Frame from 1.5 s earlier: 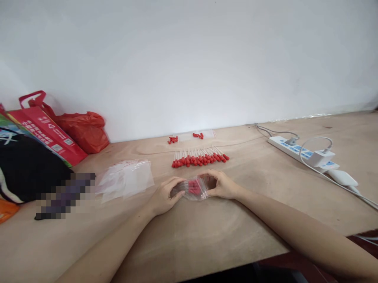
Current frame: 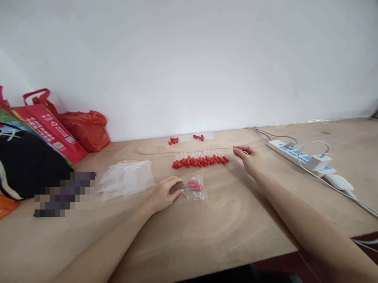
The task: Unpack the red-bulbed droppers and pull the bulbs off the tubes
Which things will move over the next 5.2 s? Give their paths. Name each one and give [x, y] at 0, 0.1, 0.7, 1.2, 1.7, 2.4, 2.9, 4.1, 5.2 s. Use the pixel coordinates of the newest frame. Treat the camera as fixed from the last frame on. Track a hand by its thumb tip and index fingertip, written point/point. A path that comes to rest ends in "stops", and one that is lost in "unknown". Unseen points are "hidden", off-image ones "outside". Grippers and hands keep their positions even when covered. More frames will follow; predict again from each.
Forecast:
clear zip bag: [193, 189] [192, 188] [192, 189] [192, 188] [192, 191] [192, 193] [193, 193] [188, 189] [178, 195]
small bunch of red-bulbed droppers: [239, 148] [230, 150] [221, 156] [221, 156] hidden hidden hidden hidden hidden
bunch of red-bulbed droppers: [193, 186] [192, 185] [192, 186] [193, 186] [197, 186] [201, 188] [211, 191] [219, 173] [212, 157]
left hand: [182, 189]/[186, 183] [182, 189]/[186, 183] [182, 189]/[186, 183] [182, 190]/[186, 183] [184, 197]/[188, 183] [185, 200]/[189, 184] [184, 201]/[188, 184] [177, 197]/[181, 183] [173, 185]/[171, 179]
right hand: [233, 150]/[234, 150] [230, 151]/[231, 150] [218, 159]/[221, 153] [210, 175]/[212, 176] [196, 195]/[199, 188] [202, 195]/[207, 191] [206, 185]/[210, 186] [220, 178]/[218, 172] [215, 158]/[208, 155]

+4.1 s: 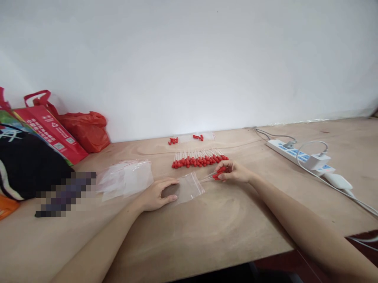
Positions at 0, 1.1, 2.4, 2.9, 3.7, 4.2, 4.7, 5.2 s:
clear zip bag: [187, 189] [177, 194] [142, 176] stops
bunch of red-bulbed droppers: [218, 173] [212, 157] hidden hidden hidden hidden hidden hidden
red rubber bulb: hidden hidden [173, 166] [173, 166] [167, 167] [187, 177] [187, 181] [188, 183]
clear glass dropper tube: hidden hidden hidden hidden [180, 160] [197, 176] [194, 180] [194, 182]
left hand: [177, 197]/[181, 183] [173, 185]/[171, 178] [184, 201]/[188, 183] [172, 177]/[172, 168] [167, 169]/[167, 166] [184, 181]/[188, 177] [188, 181]/[191, 181] [186, 183]/[190, 186]
right hand: [219, 178]/[217, 172] [215, 157]/[208, 155] [209, 202]/[199, 182] [206, 197]/[198, 181] [206, 185]/[202, 168] [196, 178]/[192, 173] [196, 181]/[193, 180] [196, 182]/[196, 184]

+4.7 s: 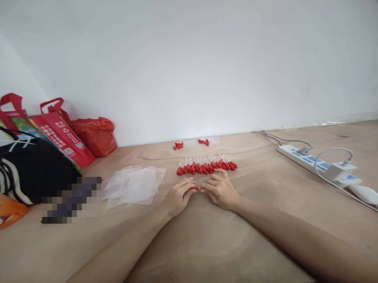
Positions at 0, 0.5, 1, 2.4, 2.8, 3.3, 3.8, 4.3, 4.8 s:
red rubber bulb: [194, 189] [195, 192] [195, 192] [170, 181] stops
red rubber bulb: hidden hidden [179, 172] [179, 172] [177, 169] [191, 189] [195, 192] stops
clear glass dropper tube: hidden hidden hidden hidden [180, 161] [204, 188] [201, 191] stops
left hand: [195, 190]/[198, 189] [192, 192]/[196, 195] [192, 192]/[196, 195] [178, 176]/[174, 175] [176, 168]/[174, 171] [187, 190]/[187, 189] [194, 194]/[197, 194] [191, 194]/[194, 198] [190, 194]/[194, 199]
right hand: [203, 189]/[200, 188] [203, 191]/[203, 193] [204, 192]/[203, 193] [199, 190]/[198, 186] [207, 186]/[204, 180] [203, 193]/[199, 182] [204, 192]/[203, 192] [204, 195]/[204, 195] [204, 195]/[205, 196]

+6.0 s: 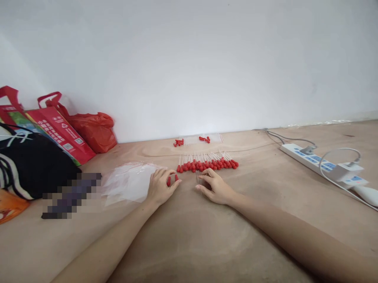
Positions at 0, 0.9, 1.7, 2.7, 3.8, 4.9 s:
red rubber bulb: [179, 169] [186, 184] [194, 189] [172, 177] hidden hidden
clear glass dropper tube: [180, 160] [201, 183] [201, 189] [206, 176] [202, 183] [202, 183]
red rubber bulb: hidden hidden hidden [179, 169] [186, 166] [192, 189]
clear glass dropper tube: hidden hidden hidden [180, 161] hidden [199, 189]
left hand: [179, 180]/[176, 175] [182, 186]/[185, 184] [195, 190]/[197, 191] [175, 178]/[175, 174] [192, 165]/[190, 166] [194, 192]/[196, 189]
right hand: [198, 187]/[197, 181] [203, 189]/[201, 170] [203, 191]/[202, 192] [211, 181]/[207, 180] [210, 176]/[210, 178] [202, 191]/[200, 190]

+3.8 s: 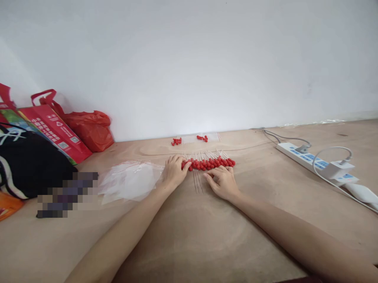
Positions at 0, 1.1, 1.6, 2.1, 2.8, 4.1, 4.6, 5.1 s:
red rubber bulb: [183, 165] [189, 188] [190, 191] [182, 188] [169, 172] hidden hidden hidden
clear glass dropper tube: hidden [195, 188] [197, 190] [201, 185] [204, 177] [200, 181] stops
red rubber bulb: hidden hidden hidden hidden [176, 168] [177, 172] [190, 186] [192, 192]
clear glass dropper tube: hidden hidden hidden hidden [177, 160] [188, 164] [200, 185] [199, 192]
left hand: [189, 163]/[187, 164] [190, 190]/[193, 187] [188, 191]/[191, 193] [182, 189]/[187, 189] [171, 175]/[168, 169] [175, 176]/[176, 174] [185, 189]/[188, 184] [190, 193]/[194, 193]
right hand: [206, 175]/[206, 177] [198, 189]/[196, 188] [200, 190]/[198, 190] [205, 186]/[204, 187] [208, 179]/[204, 179] [204, 179]/[205, 163] [201, 188]/[198, 184] [200, 193]/[198, 192]

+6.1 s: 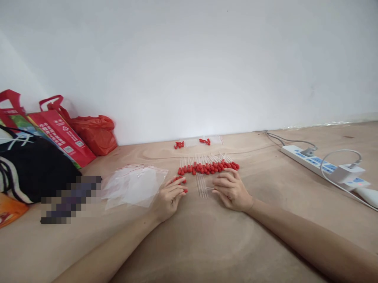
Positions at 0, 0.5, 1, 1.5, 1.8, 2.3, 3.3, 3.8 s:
red rubber bulb: [185, 190] [167, 176] [170, 179] hidden hidden hidden hidden hidden
clear glass dropper tube: [211, 189] [209, 177] [206, 183] stops
red rubber bulb: hidden hidden [180, 172] [180, 170] [180, 169] [196, 190] [185, 188] [169, 175]
clear glass dropper tube: hidden hidden [182, 162] [182, 161] [182, 160] [207, 190] [214, 181] [212, 178]
left hand: [187, 195]/[191, 195] [167, 177]/[168, 169] [174, 180]/[171, 174] [193, 171]/[189, 170] [185, 171]/[183, 172] [192, 193]/[193, 192] [184, 188]/[188, 185] [171, 178]/[169, 174]
right hand: [213, 192]/[210, 192] [217, 183]/[208, 179] [206, 193]/[204, 187] [210, 185]/[210, 182] [213, 183]/[211, 174] [207, 192]/[202, 185] [217, 183]/[211, 181] [218, 182]/[214, 183]

